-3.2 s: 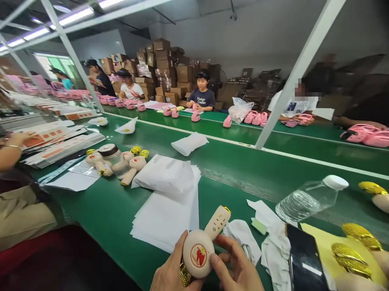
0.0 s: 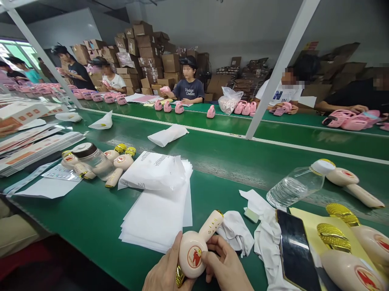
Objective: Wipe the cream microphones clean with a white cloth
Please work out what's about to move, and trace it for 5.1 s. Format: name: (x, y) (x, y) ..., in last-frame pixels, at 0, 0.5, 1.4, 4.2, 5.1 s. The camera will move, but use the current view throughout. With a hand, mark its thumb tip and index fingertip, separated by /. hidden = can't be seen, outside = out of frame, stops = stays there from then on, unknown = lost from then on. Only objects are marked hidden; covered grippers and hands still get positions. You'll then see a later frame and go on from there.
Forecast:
cream microphone with gold head: (194, 253) (193, 253) (192, 246) hidden (202, 242)
white wiping cloth: (236, 231) (236, 231) (204, 219) (208, 270) (208, 270)
small green eraser block: (252, 215) (252, 215) (252, 215) (244, 213) (214, 250)
right hand: (203, 254)/(202, 246) (203, 252)/(201, 244) (199, 244)/(192, 240) (243, 219)/(241, 211) (218, 248)/(209, 233)

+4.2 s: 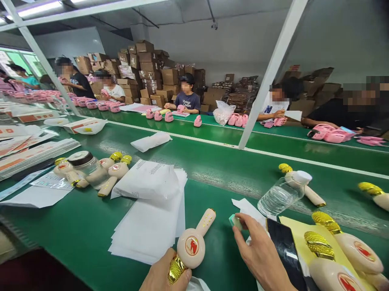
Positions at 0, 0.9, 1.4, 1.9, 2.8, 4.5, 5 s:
cream microphone with gold head: hidden (194, 253) (193, 252) (194, 260) (187, 231) (183, 224) (182, 226)
small green eraser block: (235, 221) (205, 258) (210, 223) (210, 255) (237, 238) stops
clear plastic bottle with white cap: (283, 195) (283, 195) (283, 195) (283, 195) (283, 195) (266, 208) (244, 194)
right hand: (235, 227)/(232, 219) (210, 258)/(201, 242) (216, 234)/(210, 225) (218, 264)/(210, 252) (264, 203)/(295, 198) (251, 210)/(263, 191) (240, 222)/(262, 202)

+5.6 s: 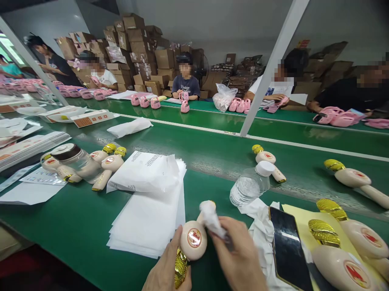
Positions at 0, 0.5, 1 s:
white wiping cloth: (213, 220) (192, 236) (223, 231)
right hand: (218, 238)/(218, 231) (204, 240)/(196, 237) (222, 238)/(221, 233)

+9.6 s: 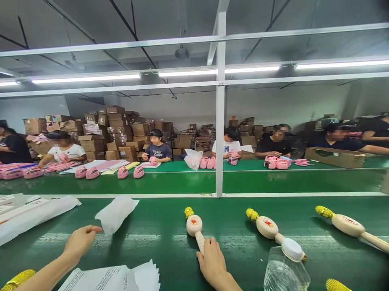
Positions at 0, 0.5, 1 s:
cream microphone with gold head: (194, 226) outside outside
left hand: (97, 224)/(99, 229) outside unknown
right hand: (202, 253)/(202, 246) outside outside

